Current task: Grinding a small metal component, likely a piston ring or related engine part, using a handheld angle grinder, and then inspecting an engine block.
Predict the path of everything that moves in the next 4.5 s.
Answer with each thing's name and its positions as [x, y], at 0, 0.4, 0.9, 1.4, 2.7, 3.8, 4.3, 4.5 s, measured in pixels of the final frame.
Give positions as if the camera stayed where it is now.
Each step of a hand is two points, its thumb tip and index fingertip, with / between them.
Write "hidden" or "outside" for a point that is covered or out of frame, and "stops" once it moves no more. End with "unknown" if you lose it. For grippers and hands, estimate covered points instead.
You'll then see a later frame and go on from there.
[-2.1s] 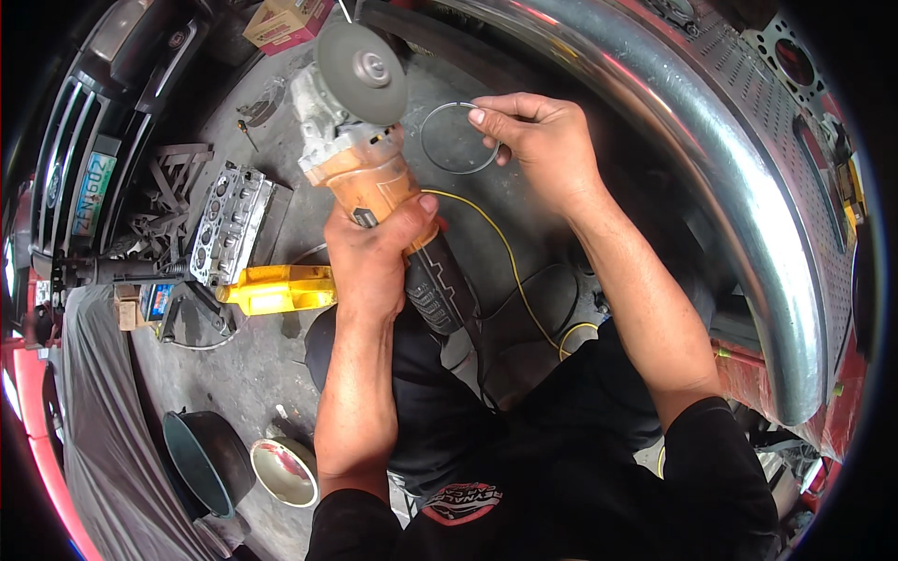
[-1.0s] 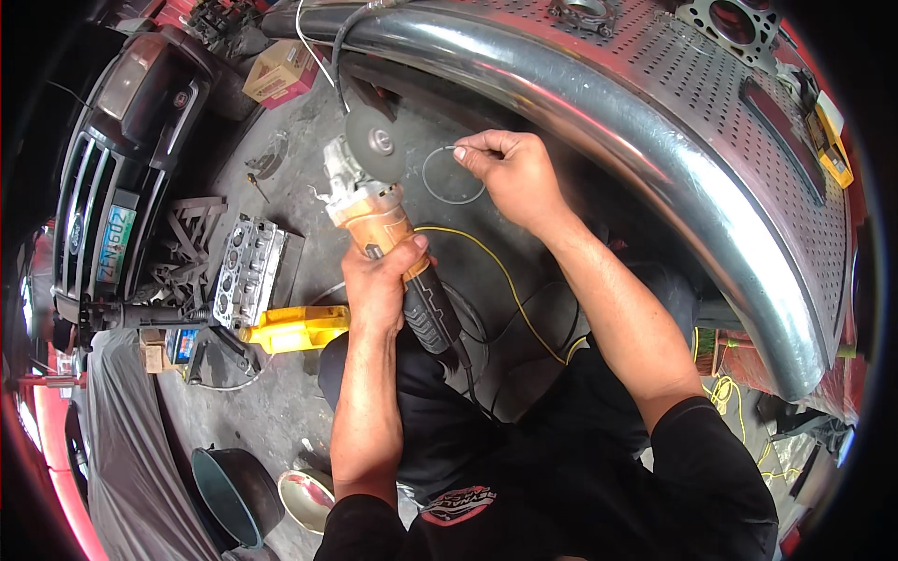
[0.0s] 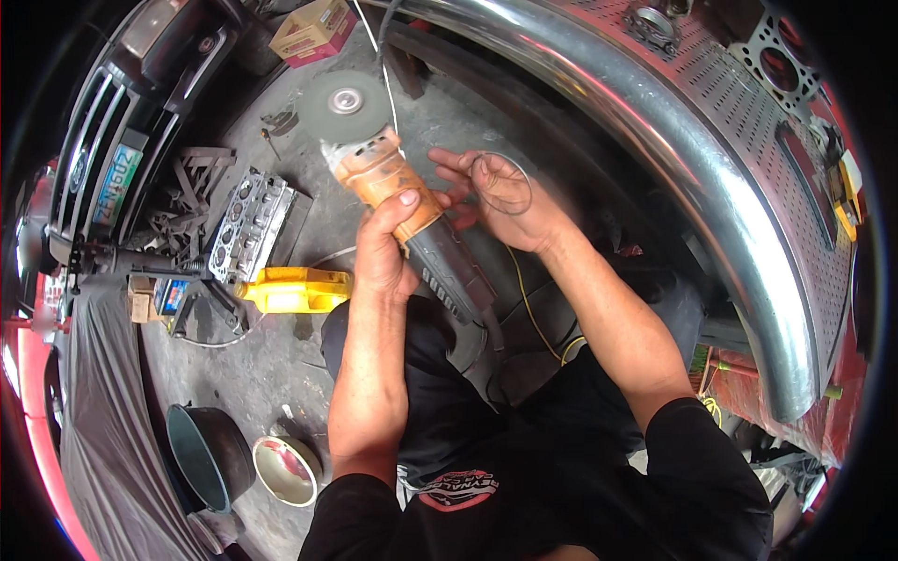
orange and black angle grinder: [396, 196] [414, 190] [424, 199] [441, 212] [449, 211] [442, 207] [423, 205] [418, 198]
thin metal piston ring: [501, 184] [481, 197] [476, 198] [492, 168] [488, 173] [493, 165] [483, 153] [486, 155]
left hand: [410, 192]/[429, 179] [448, 193]/[446, 177] [459, 198]/[441, 184] [476, 222]/[461, 204] [484, 222]/[469, 208] [478, 220]/[463, 205] [456, 213]/[444, 195] [461, 221]/[443, 203]
right hand: [481, 164]/[460, 164] [477, 175]/[454, 169] [490, 177]/[484, 178] [508, 149]/[503, 149] [507, 156]/[502, 152] [511, 152]/[506, 147] [508, 149]/[504, 140] [504, 152]/[500, 143]

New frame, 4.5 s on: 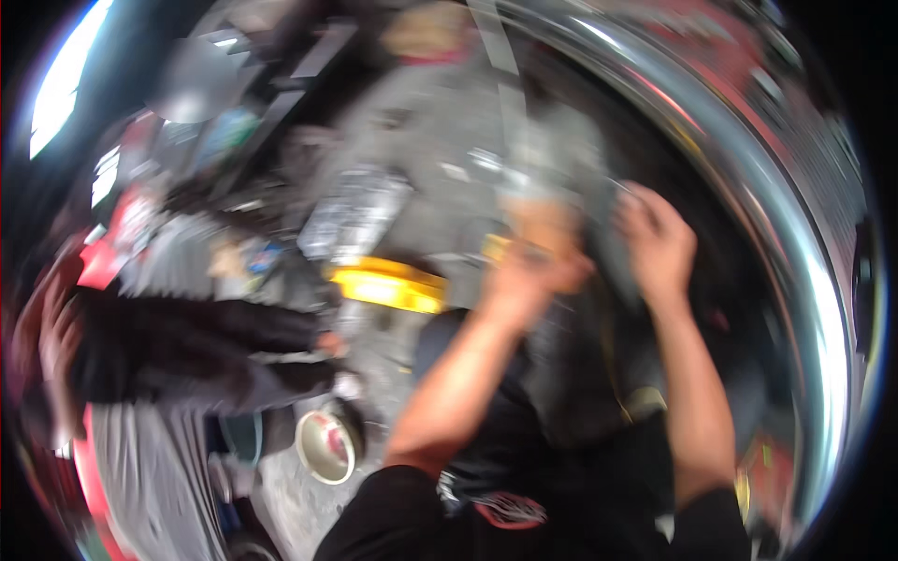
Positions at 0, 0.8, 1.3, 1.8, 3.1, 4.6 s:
orange and black angle grinder: [544, 227] [531, 229] [572, 235] [558, 230] [505, 237] [526, 228]
thin metal piston ring: [614, 199] [620, 210] [624, 216] [647, 212] hidden hidden
metal air blow gun with hose: hidden hidden [676, 19] [676, 19] [676, 19] outside
left hand: [580, 260]/[567, 237] [582, 252]/[566, 233] [602, 255]/[589, 237] [588, 241]/[580, 233] [508, 208]/[515, 215] [523, 203]/[529, 208]
right hand: [629, 199]/[627, 189] [638, 192]/[635, 190] [642, 196]/[641, 194] [662, 200]/[662, 197] [578, 349]/[573, 322] [661, 4]/[676, 1]

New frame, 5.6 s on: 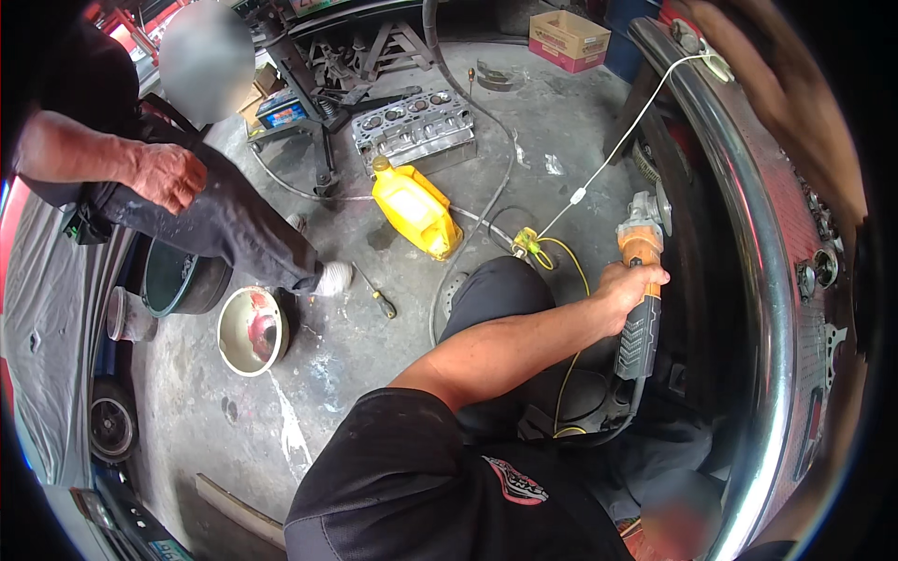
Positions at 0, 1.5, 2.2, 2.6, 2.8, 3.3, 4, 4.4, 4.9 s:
orange and black angle grinder: [643, 278] [629, 274] [603, 227] [610, 241] [634, 252] [641, 271] [637, 264] [637, 254] [611, 208]
metal air blow gun with hose: hidden [230, 24] [237, 303] [319, 272] [285, 276] [353, 334] [390, 346] stops
left hand: [664, 273]/[653, 276] [651, 263]/[644, 264] [636, 232]/[628, 235] [639, 246]/[629, 248] [660, 265]/[651, 266] [645, 309]/[641, 311] [613, 253]/[611, 253] [658, 268]/[651, 265] [632, 199]/[626, 205]
right hand: [712, 51]/[715, 16] [313, 10]/outside [285, 356]/[262, 323] [364, 328]/[371, 291] [317, 312]/[319, 278] [371, 327]/[367, 326] [339, 346]/[325, 344] [434, 280]/[399, 269] [703, 326]/[704, 302]

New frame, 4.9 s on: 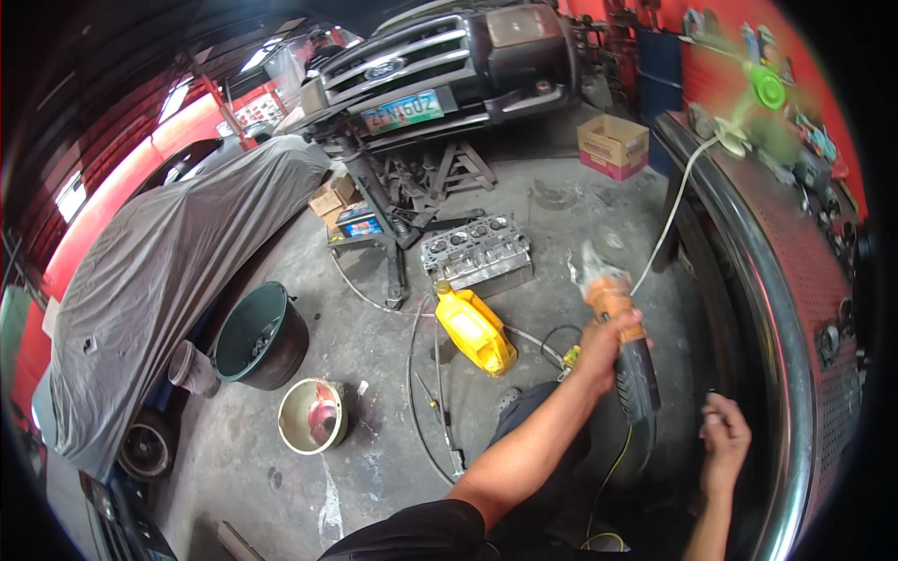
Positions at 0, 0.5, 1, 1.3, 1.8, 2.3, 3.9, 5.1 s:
orange and black angle grinder: [623, 323] [648, 346] [655, 353] [653, 354] [665, 379] [675, 394] [680, 403] [680, 403]
left hand: [639, 312]/[639, 317] [662, 325]/[663, 342] [668, 335]/[667, 349] [671, 339]/[665, 344] [681, 383]/[675, 379] [691, 406]/[684, 399] [691, 423]/[691, 406] [691, 423]/[689, 409]
right hand: [712, 419]/[714, 396] [638, 440]/[654, 419] [644, 446]/[663, 419] [658, 440]/[672, 414] [731, 394]/[730, 387] [727, 397]/[723, 390] stops

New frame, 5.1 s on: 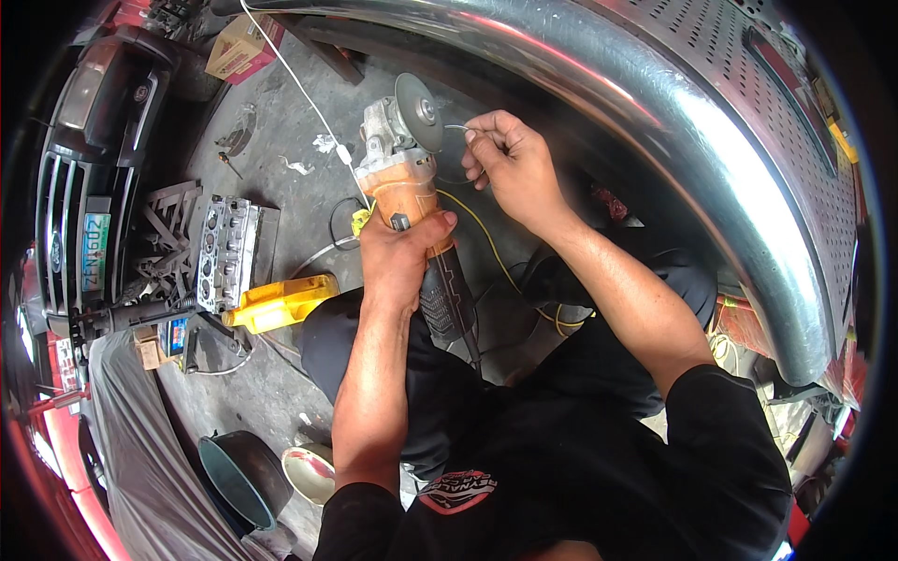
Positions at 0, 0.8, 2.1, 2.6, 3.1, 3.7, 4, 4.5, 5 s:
orange and black angle grinder: [414, 213] [417, 216] [406, 220] [318, 257] [363, 220] [467, 185] [470, 173] [495, 168] hidden
thin metal piston ring: [452, 154] [451, 157] [449, 156] [407, 256] [449, 236] [486, 219] [501, 213] [491, 216] [467, 224]
left hand: [453, 216]/[436, 202] [452, 215]/[438, 204] [447, 218]/[431, 203] [297, 211]/[320, 204] [345, 208]/[364, 208] [495, 209]/[492, 210] [490, 196]/[487, 195] [477, 196]/[487, 194] [435, 196]/[461, 178]
right hand: [472, 137]/[466, 136] [472, 140]/[466, 138] [474, 139]/[468, 138] [419, 288]/[401, 258] [463, 292]/[452, 263] [469, 250]/[490, 257] [483, 226]/[492, 204] [477, 221]/[466, 190] [505, 238]/[474, 215]

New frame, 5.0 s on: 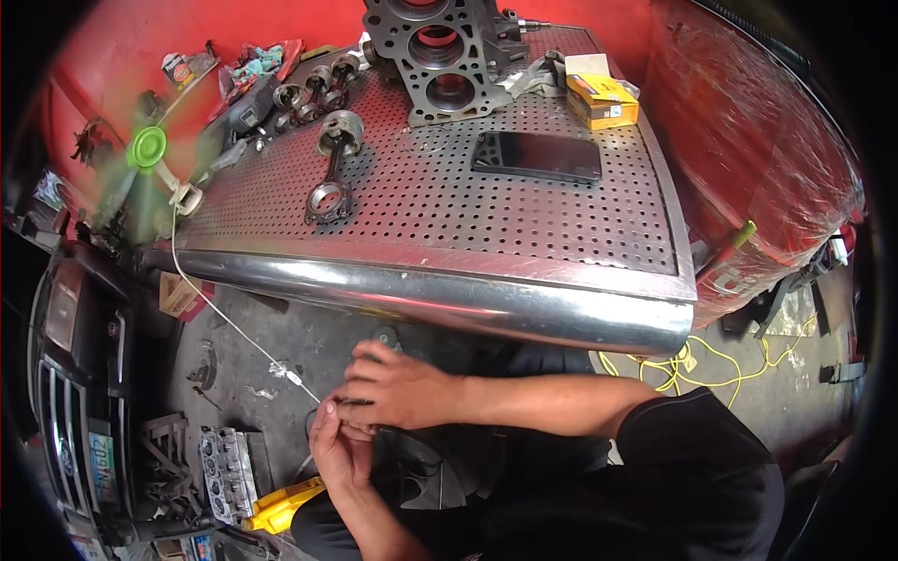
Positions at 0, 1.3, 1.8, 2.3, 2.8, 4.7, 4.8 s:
piston with connecting rod: [335, 164] [335, 164] [337, 156] [406, 142] [452, 108] stops
black smartphone: [536, 156] [521, 158] [527, 158] [546, 176] stops
left hand: [331, 404]/[343, 388] [443, 102]/[444, 114] [351, 178]/[315, 176] [425, 171]/[398, 179] [473, 140]/[438, 131] [474, 133]/[442, 122] [475, 137]/[442, 125]
right hand: [370, 414]/[346, 409] [500, 155]/[502, 134] [474, 163]/[483, 132] [491, 164]/[491, 126] [483, 162]/[478, 124] [482, 149]/[474, 103] [485, 149]/[474, 102]

